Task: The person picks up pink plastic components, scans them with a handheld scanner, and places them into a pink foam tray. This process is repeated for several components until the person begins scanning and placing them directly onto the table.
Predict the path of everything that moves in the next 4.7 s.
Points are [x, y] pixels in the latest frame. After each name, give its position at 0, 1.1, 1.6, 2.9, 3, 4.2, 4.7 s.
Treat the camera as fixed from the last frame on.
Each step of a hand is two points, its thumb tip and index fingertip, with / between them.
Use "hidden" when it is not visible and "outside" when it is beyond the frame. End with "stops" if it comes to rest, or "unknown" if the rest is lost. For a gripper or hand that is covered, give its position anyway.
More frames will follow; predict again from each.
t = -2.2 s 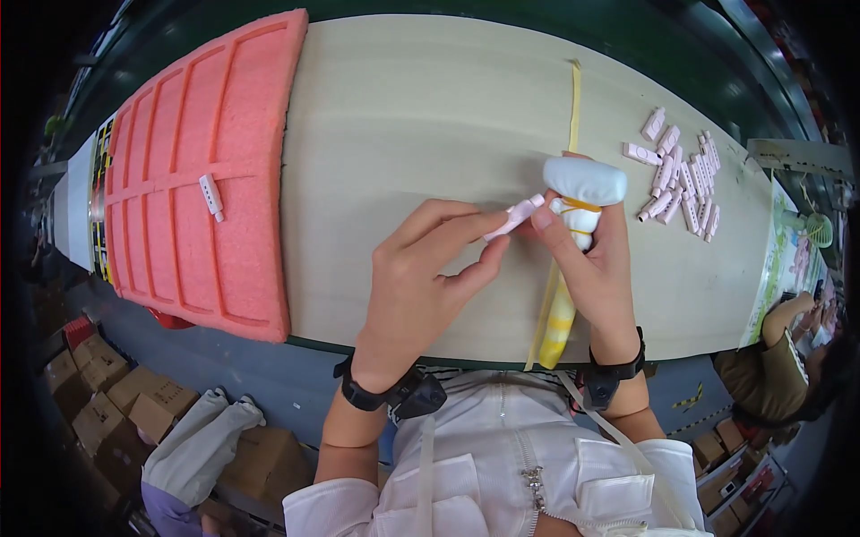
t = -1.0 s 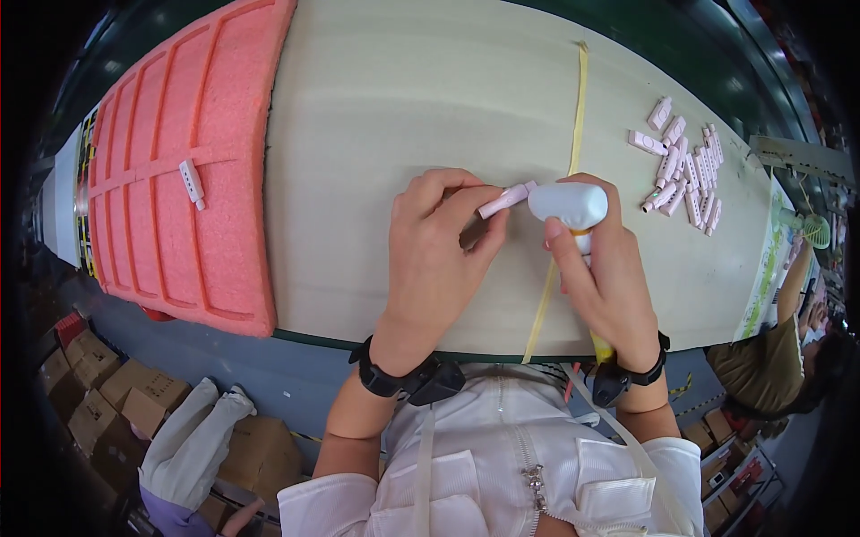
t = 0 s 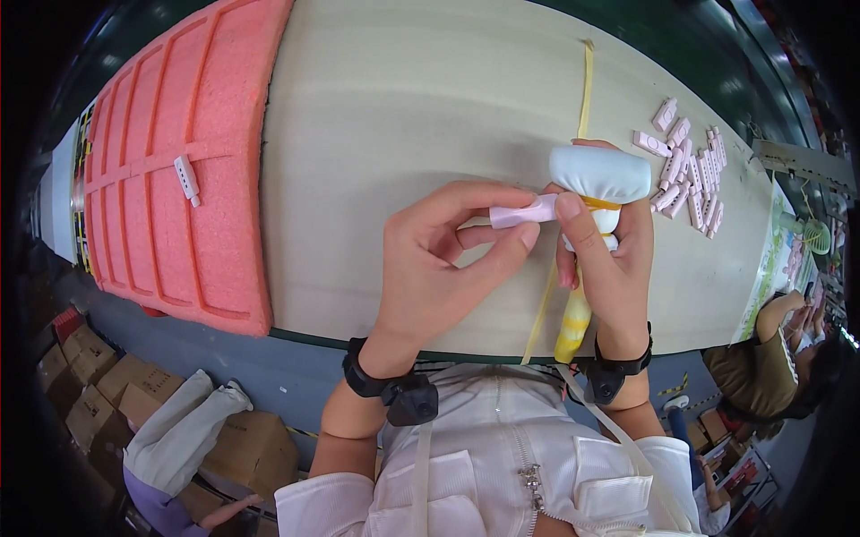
cloth-wrapped mallet with yellow handle: [591, 235] [609, 209] [674, 262] [618, 236] [620, 237] [621, 235] [604, 232]
pink plastic component: [524, 212] hidden [216, 114] stops
pink plastic component: [652, 144] [652, 144] [645, 155] [563, 194] [561, 190] [572, 198] [561, 198]
left hand: [520, 228]/[524, 194] [307, 103]/[290, 71] [621, 170]/[630, 146] [539, 205]/[549, 186] [534, 201]/[545, 184] [569, 211]/[572, 185] [543, 214]/[546, 197]
right hand: [558, 198]/[572, 155] [594, 176]/[611, 140] [670, 220]/[689, 193] [601, 198]/[612, 166] [605, 198]/[616, 169] [598, 195]/[615, 159] [573, 202]/[602, 159]

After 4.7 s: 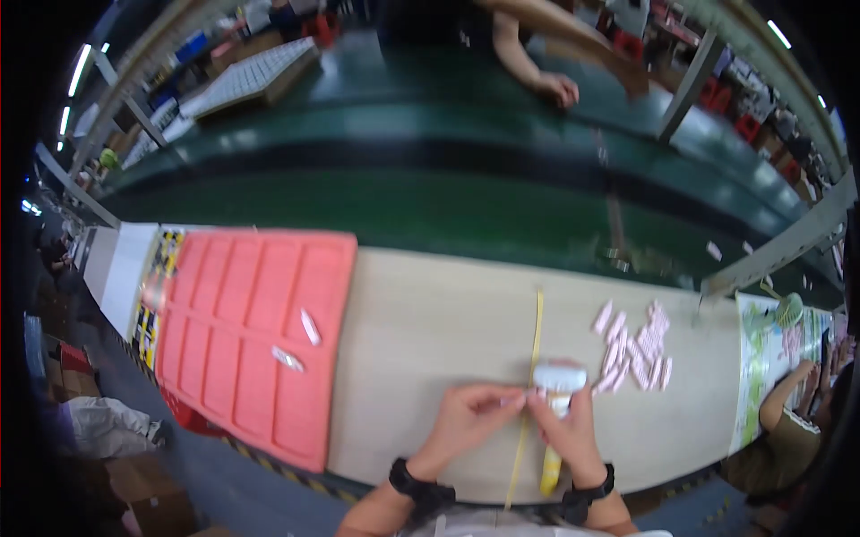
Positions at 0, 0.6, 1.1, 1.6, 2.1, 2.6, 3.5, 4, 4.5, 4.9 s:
cloth-wrapped mallet with yellow handle: [556, 413] [525, 399] [518, 381] [516, 373] [537, 379] [533, 377] [528, 382] [528, 382] [533, 380] [538, 378]
pink plastic component: [517, 399] [335, 321] [316, 348] [297, 378] [307, 376] stops
left hand: [514, 408]/[517, 396] [332, 331]/[319, 316] [290, 320]/[275, 331] [328, 344]/[309, 339] [433, 414]/[426, 385] [459, 439]/[450, 400] [443, 445]/[435, 403] unknown
right hand: [531, 399]/[553, 365] [507, 388]/[528, 341] [513, 382]/[518, 335] [510, 381]/[514, 338] [529, 390]/[546, 346] [528, 391]/[539, 345] [514, 394]/[528, 353] [528, 395]/[548, 357] [529, 401]/[545, 361] [532, 403]/[558, 352]

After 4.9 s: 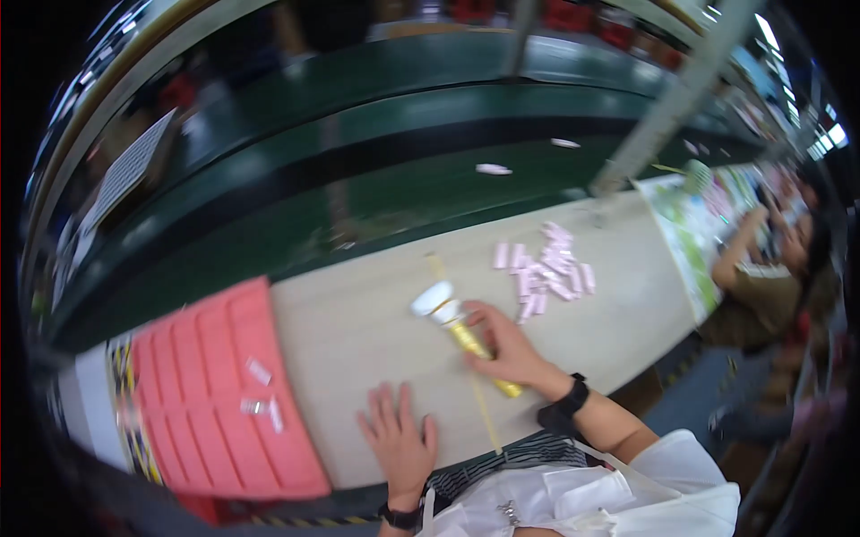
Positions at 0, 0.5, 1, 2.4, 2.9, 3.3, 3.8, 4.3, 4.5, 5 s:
cloth-wrapped mallet with yellow handle: [462, 334] [458, 328] [521, 357] [484, 388] [487, 369] [473, 371] [479, 367] [488, 363] [494, 371] [477, 376]
pink plastic component: [493, 169] [493, 169] [493, 169] [449, 371] [460, 363] [450, 367] [459, 359] [463, 355] [434, 361] [435, 361]
left hand: [421, 417]/[394, 386] [428, 433]/[400, 396] [436, 208]/[439, 180] [443, 382]/[439, 370] [448, 382]/[445, 366] [443, 378]/[442, 355] [445, 377]/[446, 355] [452, 369]/[454, 352] [441, 372]/[435, 359] [439, 370]/[433, 359]
right hand: [469, 358]/[469, 305] [429, 324]/[429, 277] [491, 338]/[487, 326] [464, 377]/[457, 351] [463, 350]/[466, 324] [450, 365]/[453, 324] [455, 362]/[457, 320] [463, 352]/[464, 317] [472, 349]/[467, 324] [455, 365]/[450, 338]

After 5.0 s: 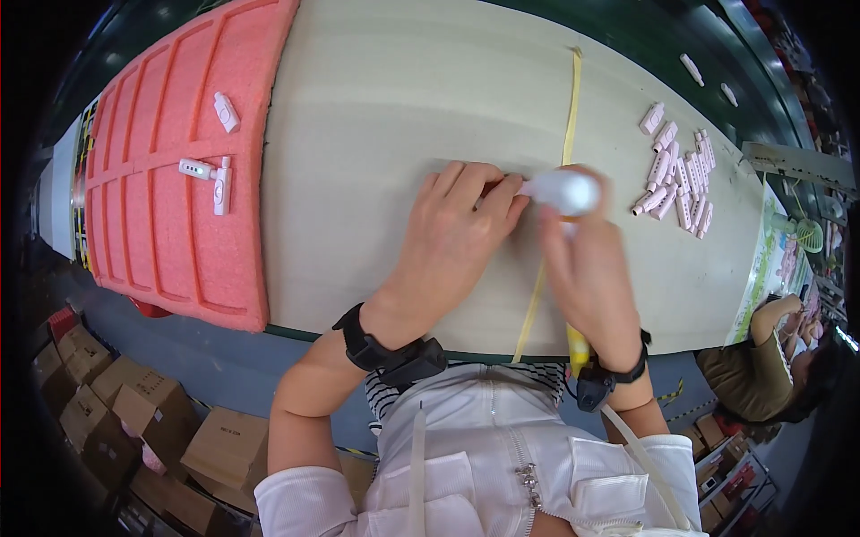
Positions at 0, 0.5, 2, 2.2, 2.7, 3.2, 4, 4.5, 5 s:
cloth-wrapped mallet with yellow handle: [572, 248] [584, 233] [595, 239] [587, 236] [595, 233] [603, 231] [572, 257] [580, 230] [584, 229]
pink plastic component: [517, 189] [496, 263] [560, 202] [546, 186] [238, 66] stops
pink plastic component: hidden hidden hidden hidden hidden outside [508, 207] [522, 207] [532, 201]
left hand: [513, 206]/[518, 185] [504, 226]/[515, 202] [537, 215]/[550, 191] [507, 185]/[516, 161] outside outside [505, 220]/[503, 196] [533, 221]/[536, 193] [524, 213]/[533, 187]
right hand: [546, 213]/[560, 172] [560, 181]/[575, 154] [562, 196]/[581, 156] [553, 198]/[571, 154] [558, 198]/[578, 154] [578, 185]/[587, 152] [529, 224]/[550, 185] [555, 188]/[562, 157] [543, 201]/[568, 155]

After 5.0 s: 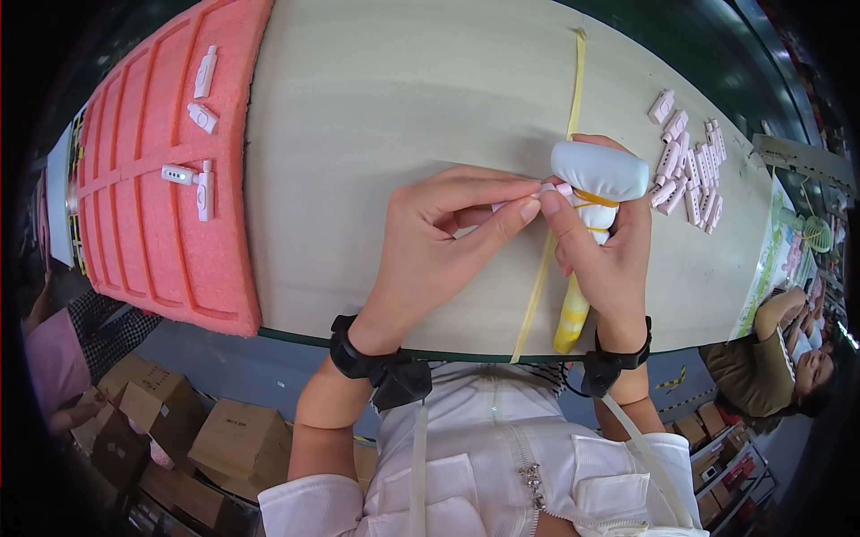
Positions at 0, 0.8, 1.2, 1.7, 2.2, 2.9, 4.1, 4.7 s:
cloth-wrapped mallet with yellow handle: [590, 228] [581, 233] [608, 225] [606, 230] [585, 260] [593, 238] [574, 234] [588, 248]
pink plastic component: [533, 199] [203, 72] stops
pink plastic component: outside outside outside [551, 218] [514, 205] [528, 212] [191, 54] [191, 54]
pink plastic component: [716, 38] [716, 38] [716, 38] hidden hidden hidden outside [518, 175]
left hand: [524, 211]/[534, 183] outside outside [540, 230]/[536, 198] [503, 218]/[506, 198] [531, 221]/[543, 184] outside [510, 191]/[526, 160]
right hand: [545, 198]/[574, 146] [536, 199]/[566, 144] [569, 180]/[598, 138] [565, 187]/[596, 136] [562, 229]/[573, 179] [562, 194]/[583, 151] [531, 198]/[557, 146] [567, 207]/[570, 167]

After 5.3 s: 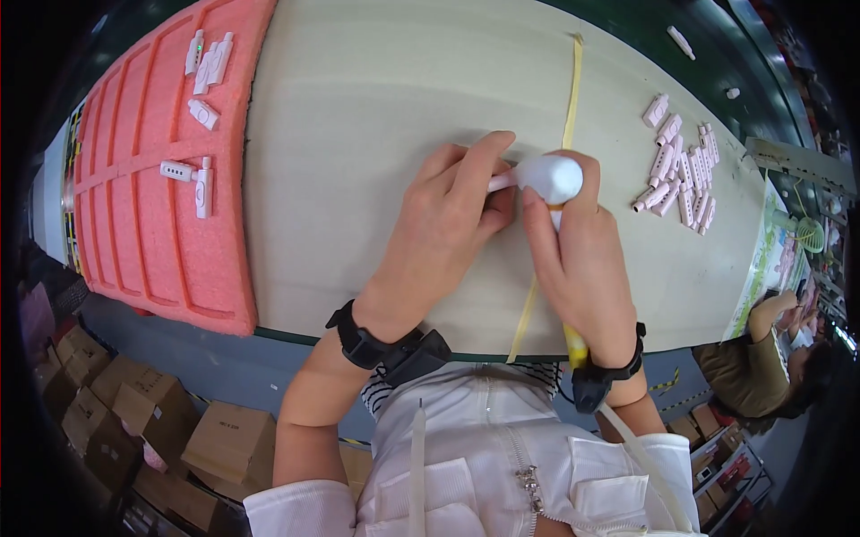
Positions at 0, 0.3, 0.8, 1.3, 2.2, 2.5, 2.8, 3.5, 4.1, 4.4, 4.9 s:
cloth-wrapped mallet with yellow handle: [560, 239] [592, 220] [591, 218] [587, 224] [604, 234] [593, 236] [598, 231] [591, 232] [552, 256] [582, 227] [575, 228]
pink plastic component: [503, 180] [526, 190] [515, 189] [517, 192] [275, 40] [227, 23] [214, 29] stops
pink plastic component: [681, 42] [681, 42] [681, 42] [681, 42] [681, 42] [681, 42] outside [501, 176] [500, 198] [519, 196] [517, 198]
left hand: [500, 196]/[518, 143] [522, 201]/[530, 171] [521, 194]/[527, 171] [515, 204]/[530, 177] [367, 58]/[382, 29] [231, 17]/outside outside [494, 187]/[505, 162] [489, 208]/[499, 186] [505, 213]/[514, 186] [512, 206]/[525, 177]
right hand: [532, 196]/[552, 157] [561, 168]/[581, 135] [542, 186]/[580, 133] [540, 187]/[569, 135] [573, 186]/[589, 140] [561, 193]/[582, 143] [566, 188]/[589, 140] [563, 191]/[579, 146] [530, 219]/[544, 171] [554, 178]/[570, 141] [533, 190]/[567, 142]

